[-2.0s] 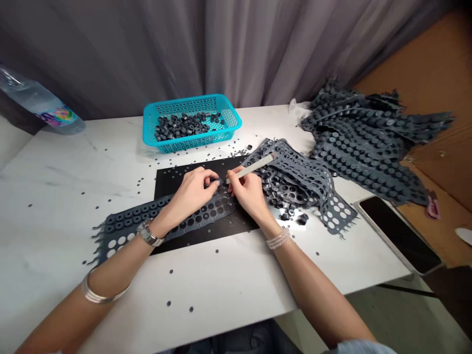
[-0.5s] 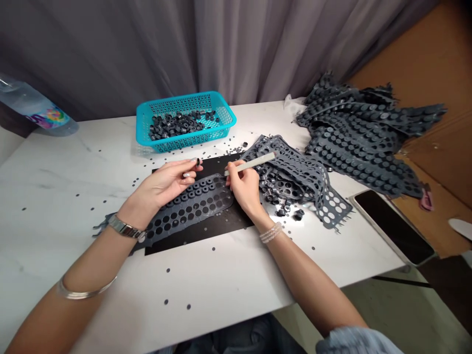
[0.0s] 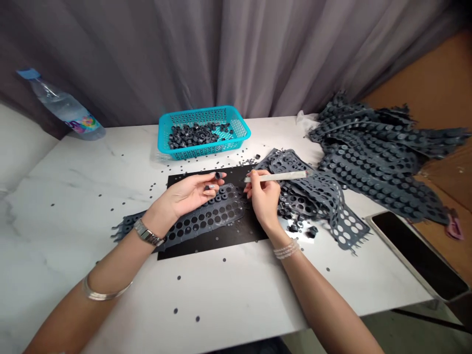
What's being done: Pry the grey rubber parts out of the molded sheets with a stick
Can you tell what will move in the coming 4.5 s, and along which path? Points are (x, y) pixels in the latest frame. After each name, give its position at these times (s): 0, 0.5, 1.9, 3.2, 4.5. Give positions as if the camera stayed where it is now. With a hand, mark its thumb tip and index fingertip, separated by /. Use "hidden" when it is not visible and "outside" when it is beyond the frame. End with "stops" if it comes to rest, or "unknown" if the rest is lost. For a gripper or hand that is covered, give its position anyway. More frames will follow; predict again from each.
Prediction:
pale flat prying stick: (275, 177) (257, 175) (249, 180) (266, 178) (249, 183)
long grey molded rubber sheet: (186, 216) (186, 216) (179, 225) (189, 219) (181, 221)
left hand: (215, 176)/(221, 176) (214, 180)/(222, 177) (225, 197)/(226, 200) (212, 178)/(214, 179) (220, 197)/(223, 194)
right hand: (254, 170)/(249, 178) (238, 173)/(235, 182) (231, 185)/(229, 193) (244, 174)/(239, 186) (228, 185)/(227, 197)

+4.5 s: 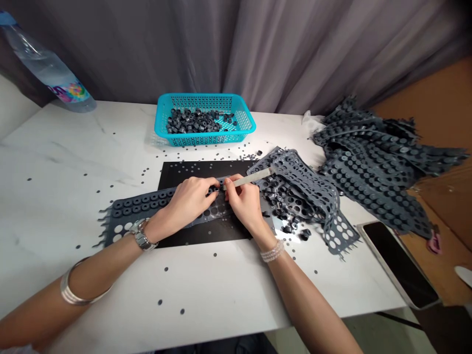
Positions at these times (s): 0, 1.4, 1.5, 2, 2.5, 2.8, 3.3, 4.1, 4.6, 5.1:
pale flat prying stick: (249, 179) (251, 178) (251, 179) (244, 180) (247, 179) (270, 171) (246, 176) (239, 178) (235, 179) (244, 175)
long grey molded rubber sheet: (174, 211) (179, 210) (178, 213) (177, 211) (183, 208) (184, 207) (184, 207) (182, 211) (182, 211) (184, 208)
handful of small grey rubber parts: hidden hidden hidden hidden (181, 165) (196, 174) (184, 179) hidden hidden (178, 177)
left hand: (218, 190)/(220, 187) (210, 178)/(218, 178) (210, 183)/(218, 184) (212, 190)/(215, 188) (206, 172)/(205, 172) (201, 170)/(207, 169) (201, 163)/(199, 170) (209, 191)/(211, 192) (208, 190)/(210, 193) (197, 167)/(200, 168)
right hand: (227, 179)/(225, 191) (229, 177)/(227, 189) (227, 178)/(225, 191) (222, 180)/(218, 189) (225, 177)/(222, 187) (243, 163)/(237, 171) (223, 174)/(220, 183) (217, 179)/(214, 189) (215, 180)/(212, 189) (223, 173)/(220, 185)

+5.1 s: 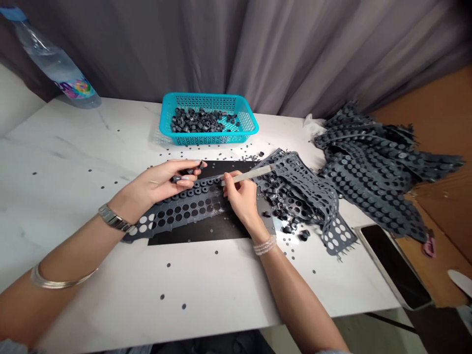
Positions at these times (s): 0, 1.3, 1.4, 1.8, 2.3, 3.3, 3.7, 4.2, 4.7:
pale flat prying stick: (247, 175) (241, 176) (240, 177) (238, 178) (229, 180) (230, 180) (244, 175) (257, 174) (240, 177)
handful of small grey rubber parts: (182, 175) hidden hidden hidden hidden hidden (171, 169) (182, 172) (180, 184)
left hand: (201, 166)/(204, 167) (206, 181)/(213, 182) (206, 187)/(211, 187) (205, 191)/(209, 189) (202, 190)/(204, 192) (204, 191)/(206, 195) (189, 161)/(187, 160) (192, 166)/(199, 160) (199, 176)/(207, 174)
right hand: (226, 173)/(223, 184) (217, 178)/(215, 188) (216, 178)/(215, 190) (215, 180)/(213, 191) (212, 181)/(209, 189) (211, 181)/(207, 189) (220, 175)/(217, 185) (234, 170)/(230, 181) (217, 176)/(216, 187)

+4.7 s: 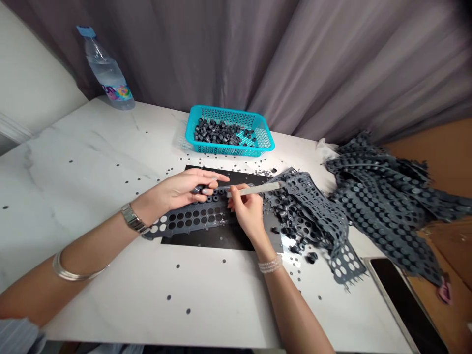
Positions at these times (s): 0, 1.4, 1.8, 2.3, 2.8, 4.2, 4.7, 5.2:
pale flat prying stick: (255, 190) (264, 189) (254, 190) (247, 191) (241, 192) (256, 190) (276, 190) (278, 191)
long grey molded rubber sheet: (205, 213) (205, 213) (205, 213) (207, 215) (205, 212) (214, 211) stops
handful of small grey rubber parts: (199, 189) (198, 181) (198, 192) hidden hidden (192, 178) (201, 173) (210, 168)
left hand: (217, 184)/(224, 183) (210, 176)/(213, 173) (215, 187)/(221, 188) (213, 201)/(216, 199) (213, 199)/(215, 203) (206, 172)/(210, 172) (224, 167)/(228, 162) (222, 162)/(224, 164)
right hand: (234, 186)/(230, 196) (244, 183)/(239, 192) (233, 186)/(229, 196) (225, 190)/(221, 202) (222, 192)/(217, 199) (237, 185)/(231, 195) (256, 182)/(251, 190) (260, 182)/(254, 190)

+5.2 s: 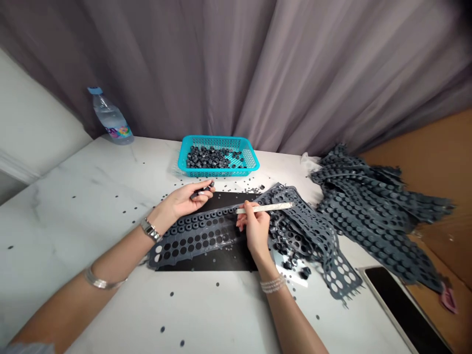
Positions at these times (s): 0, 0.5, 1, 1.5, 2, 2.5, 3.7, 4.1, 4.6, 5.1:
pale flat prying stick: (264, 207) (263, 206) (279, 206) (283, 207) (260, 210) (234, 211) (231, 212) (227, 213) (241, 209) (248, 209)
long grey molded rubber sheet: (206, 234) (206, 234) (206, 234) (206, 234) (210, 231) (209, 236) (205, 237) (203, 240) stops
handful of small grey rubber parts: (201, 192) (201, 226) (221, 228) hidden hidden hidden hidden hidden hidden hidden
left hand: (212, 185)/(213, 187) (206, 210)/(217, 205) (220, 211)/(232, 204) (205, 118)/(207, 129) (199, 220)/(205, 216) (202, 224)/(207, 224) (203, 223)/(205, 223) (203, 225)/(206, 227) (188, 212)/(191, 208) (187, 216)/(193, 210)
right hand: (246, 201)/(243, 208) (246, 200)/(241, 206) (264, 193)/(257, 199) (268, 195)/(260, 201) (237, 203)/(237, 206) (212, 212)/(212, 221) (210, 214)/(211, 227) (207, 215)/(207, 224) (222, 208)/(220, 217) (228, 206)/(227, 214)

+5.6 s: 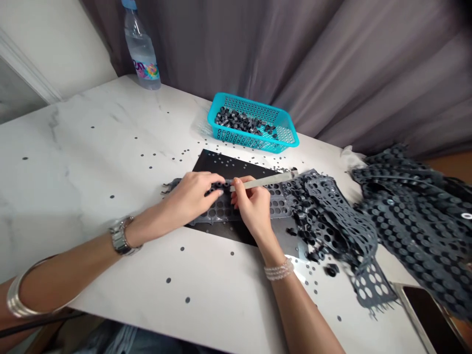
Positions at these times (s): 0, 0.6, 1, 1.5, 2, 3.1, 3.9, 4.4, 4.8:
pale flat prying stick: (263, 181) (258, 183) (252, 182) (256, 182) (255, 184) (272, 182) (408, 204) (253, 181) (250, 180)
long grey molded rubber sheet: (227, 205) (223, 205) (222, 205) (222, 204) (221, 204) (228, 202) (228, 202) (217, 205) (216, 205)
few small grey rubber parts: hidden hidden hidden hidden hidden (198, 173) (210, 168) hidden hidden
left hand: (221, 188)/(225, 185) (221, 191)/(223, 192) (217, 190)/(220, 198) (218, 191)/(219, 196) (217, 190)/(217, 197) (206, 164)/(207, 166) (224, 165)/(232, 158) (211, 191)/(217, 186) (210, 191)/(213, 192)
right hand: (235, 178)/(232, 191) (232, 180)/(228, 193) (229, 181)/(225, 192) (231, 180)/(227, 192) (229, 182)/(225, 192) (247, 173)/(241, 184) (371, 165)/(347, 167) (226, 177)/(222, 190) (224, 179)/(221, 192)

